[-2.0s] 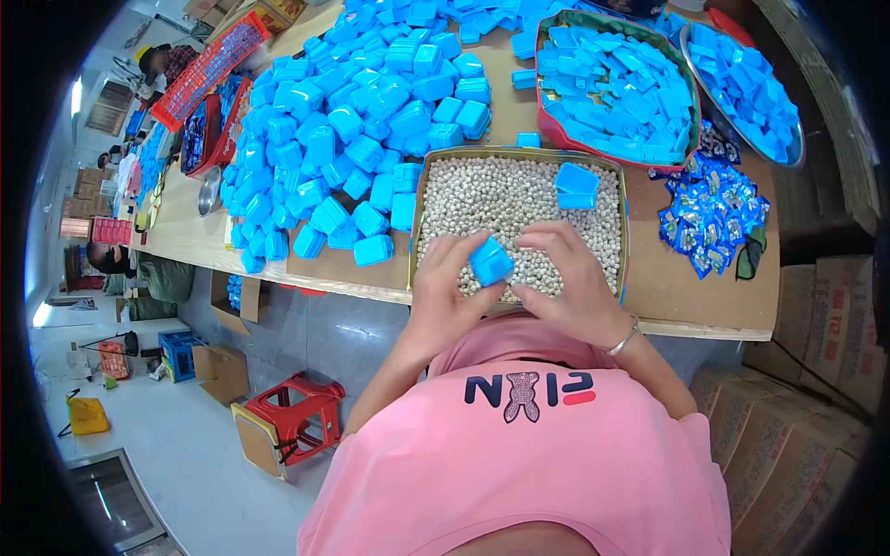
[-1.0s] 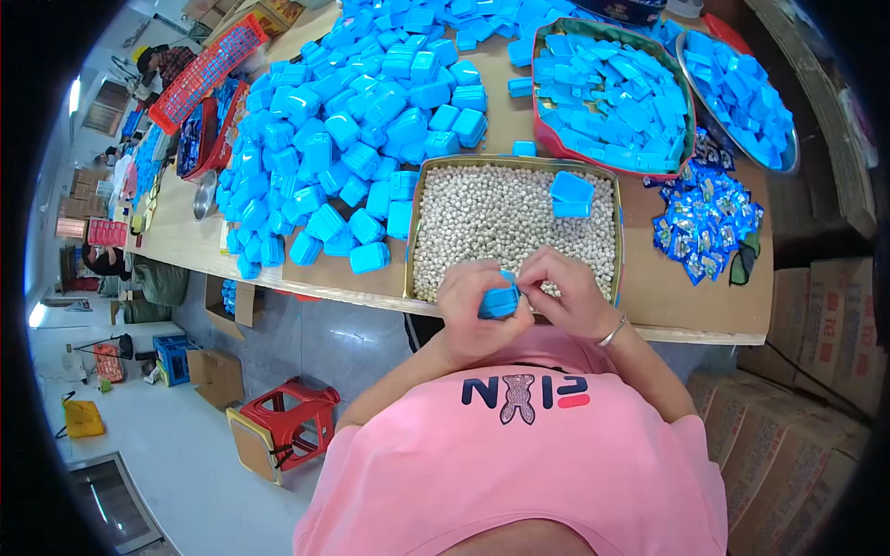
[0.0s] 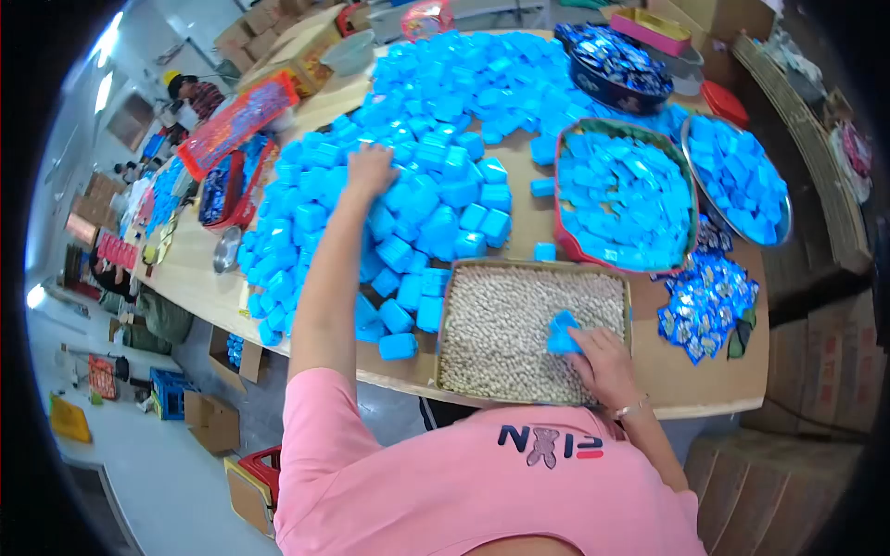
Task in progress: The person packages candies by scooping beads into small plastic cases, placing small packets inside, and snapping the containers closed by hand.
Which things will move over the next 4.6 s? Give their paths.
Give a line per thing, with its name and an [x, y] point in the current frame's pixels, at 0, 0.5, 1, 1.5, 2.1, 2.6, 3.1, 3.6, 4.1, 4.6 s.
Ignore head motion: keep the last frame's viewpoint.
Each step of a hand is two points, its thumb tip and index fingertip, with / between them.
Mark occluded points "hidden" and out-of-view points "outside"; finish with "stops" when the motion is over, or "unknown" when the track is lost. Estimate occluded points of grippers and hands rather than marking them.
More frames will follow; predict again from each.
blue plastic case half: [562, 341] [528, 354] [489, 372] [489, 364] [491, 367] [499, 366] [522, 377] [532, 367] [529, 365] [508, 360]
left hand: [394, 166]/[387, 152] [529, 372]/[530, 336] [486, 386]/[493, 356] [492, 381]/[495, 348] [500, 379]/[505, 348] [502, 382]/[506, 352] [514, 384]/[526, 355] [529, 387]/[531, 348] [526, 361]/[529, 344] [507, 356]/[508, 338]
right hand: [573, 354]/[572, 331] [559, 376]/[559, 355] [525, 374]/[521, 355] [520, 373]/[512, 359] [520, 368]/[514, 363] [563, 382]/[559, 379] [543, 375]/[539, 367] [657, 343]/[660, 337] [653, 295]/[652, 292] [587, 341]/[584, 330]

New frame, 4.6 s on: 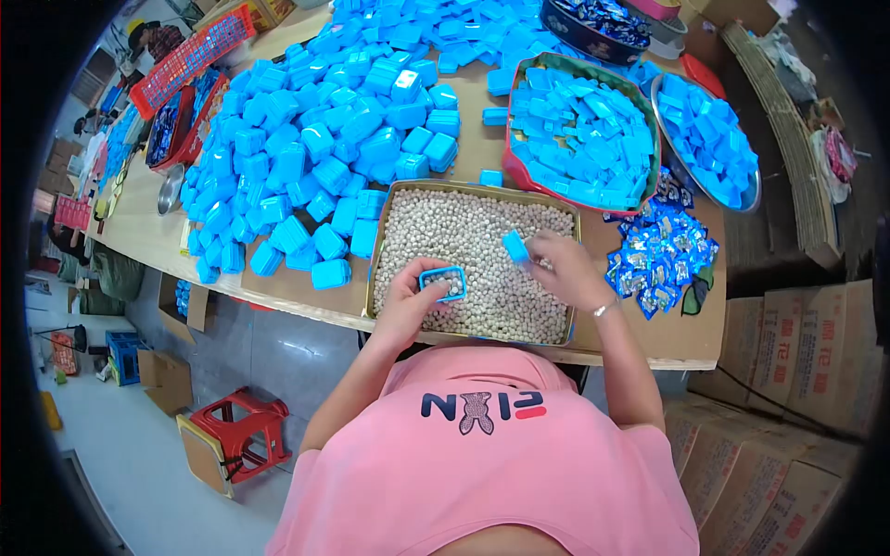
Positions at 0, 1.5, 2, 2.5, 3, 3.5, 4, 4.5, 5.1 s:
blue plastic case half: [442, 285] [433, 269] [445, 298] [479, 300] [496, 299] [472, 308] [486, 307] [497, 307] [438, 288]
blue plastic case half: [515, 247] hidden [515, 271] stops
shallow blue plastic insert: hidden [440, 241] [455, 293] [482, 294] [498, 295] [473, 304] [487, 303] [495, 301] [438, 285]
small blue printed packet: hidden hidden hidden hidden hidden hidden [601, 280] [514, 303] [437, 282]
left hand: [443, 284]/[445, 264] [441, 292]/[433, 252] [449, 318]/[453, 279] [476, 306]/[485, 281] [490, 296]/[499, 276] [465, 305]/[473, 282] [480, 308]/[488, 282] [491, 315]/[498, 281] [445, 285]/[445, 263]
right hand: [532, 274]/[528, 262] [459, 251]/[451, 232] [462, 310]/[446, 284] [492, 304]/[491, 279] [626, 296]/[635, 286] [629, 276]/[626, 265] [617, 293]/[613, 276] [526, 306]/[518, 288] [554, 168]/[554, 161]

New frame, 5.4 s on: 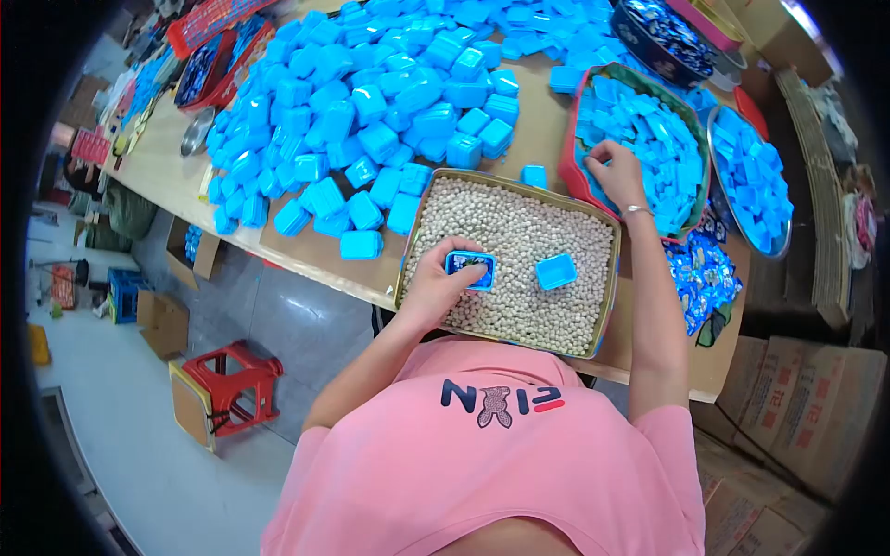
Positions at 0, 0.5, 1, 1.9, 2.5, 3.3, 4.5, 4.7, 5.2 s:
blue plastic case half: [469, 271] [467, 271] [481, 279] [499, 301] [511, 300] [522, 317] [472, 300] [487, 304] [496, 318]
blue plastic lid with tab: hidden [525, 230] [536, 247] [498, 299] [510, 293] [528, 308] [472, 295] [488, 298] [499, 311]
left hand: [480, 271]/[477, 251] [480, 277]/[476, 251] [483, 307]/[485, 257] [496, 326]/[510, 278] [499, 312]/[515, 272] [534, 339]/[552, 287] [480, 314]/[488, 272] [495, 311]/[496, 271] [501, 324]/[514, 276]
right hand: [589, 163]/[593, 160] [541, 242]/[541, 228] [534, 268]/[534, 247] [513, 316]/[504, 298] [524, 312]/[523, 265] [522, 327]/[548, 291] [501, 312]/[495, 304] [515, 303]/[509, 295] [524, 325]/[522, 321]

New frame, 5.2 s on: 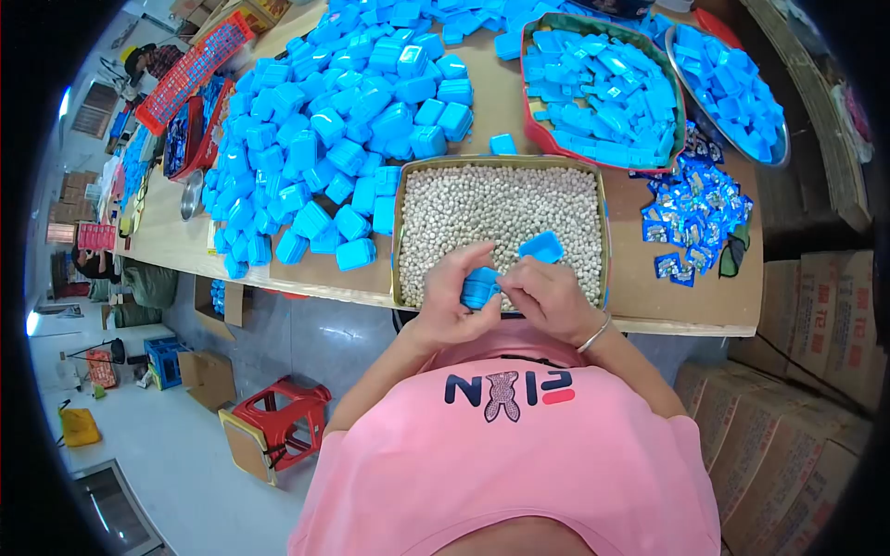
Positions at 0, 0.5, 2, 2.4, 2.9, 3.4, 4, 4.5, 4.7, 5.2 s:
blue plastic case half: [480, 289] [459, 257] hidden hidden hidden hidden hidden hidden hidden hidden
blue plastic lid with tab: [481, 282] [459, 251] hidden hidden hidden hidden hidden hidden hidden hidden
blue plastic case half: hidden hidden [405, 254] [440, 264] [461, 268] [466, 268] [477, 254] [473, 254] [476, 253] [483, 254]
left hand: [489, 295]/[484, 244] [464, 257]/[459, 222] [389, 261]/[396, 234] [427, 268]/[437, 245] [441, 266]/[455, 242] [446, 267]/[461, 245] [480, 253]/[479, 240] [473, 251]/[474, 237] [475, 252]/[477, 236] [484, 258]/[484, 239]
right hand: [511, 290]/[505, 287] [508, 241]/[507, 239] [484, 261]/[469, 233] [494, 267]/[477, 249] [498, 268]/[475, 240] [558, 254]/[548, 237] [658, 265]/[660, 256] [608, 123]/[616, 121] [668, 104]/[670, 105] [492, 54]/[495, 52]

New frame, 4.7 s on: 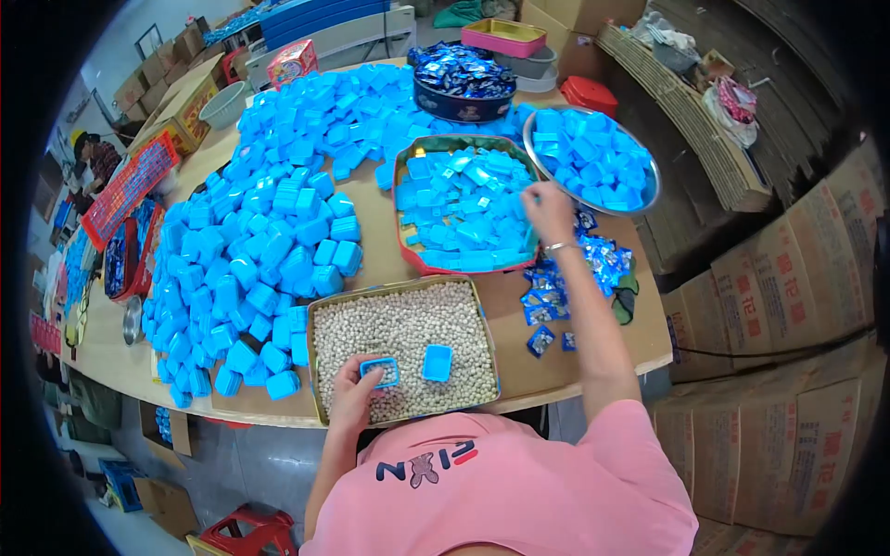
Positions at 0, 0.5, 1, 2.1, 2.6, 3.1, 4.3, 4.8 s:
blue plastic case half: [378, 373] [384, 372] [380, 373] [392, 378] [381, 347] [379, 365] [389, 369] [395, 372]
shallow blue plastic insert: hidden hidden [351, 247] [401, 321] [404, 331] [391, 352] [389, 365] [395, 369]
shallow blue plastic insert: hidden hidden [357, 241] [398, 310] [403, 310] [399, 321] stops
small blue printed packet: hidden hidden hidden [546, 356] [546, 356] [546, 356] [536, 342] [574, 343]
left hand: [377, 371]/[376, 358] [385, 375]/[383, 360] [384, 376]/[380, 359] [398, 381]/[393, 368] [396, 340]/[386, 335] [360, 352]/[372, 346] [387, 376]/[384, 349] [390, 380]/[388, 353]
right hand: [524, 199]/[527, 199] [370, 191]/[373, 189] [372, 253]/[376, 253] [402, 310]/[400, 307] [406, 306]/[404, 301] [397, 342]/[391, 337] [543, 336]/[547, 331] [579, 345]/[585, 341]

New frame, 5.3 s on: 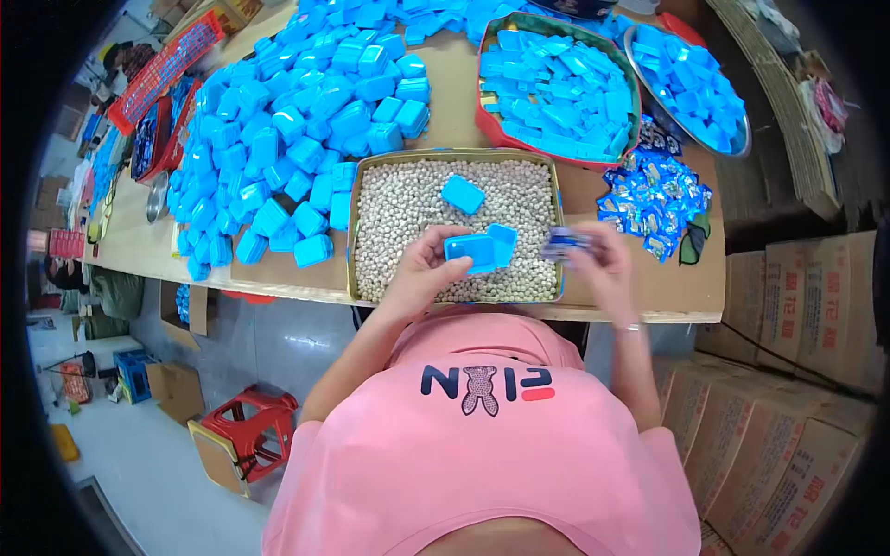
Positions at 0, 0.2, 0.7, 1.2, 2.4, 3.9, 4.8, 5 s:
blue plastic case half: [470, 256] [458, 248] [449, 246] [425, 241] [437, 256] [440, 242] [411, 247] [417, 247]
shallow blue plastic insert: [470, 252] [458, 243] [449, 244] [425, 239] hidden hidden hidden hidden
small blue printed packet: [565, 243] [463, 250] [448, 247] [412, 239] hidden hidden hidden hidden
blue plastic lid with tab: hidden hidden hidden [561, 115] [432, 250] [439, 234] [411, 242] [416, 242]
left hand: [468, 266]/[468, 234] [461, 262]/[459, 229] [452, 252]/[450, 223] [434, 247]/[427, 222] [444, 273]/[443, 229] [457, 250]/[444, 222] [419, 260]/[411, 208] [432, 257]/[426, 206]
right hand: [568, 258]/[571, 227] [489, 261]/[477, 240] [509, 210]/[505, 201] [559, 122]/[568, 117] [458, 263]/[446, 249] [447, 266]/[447, 220] [446, 248]/[427, 233] [451, 245]/[435, 238]

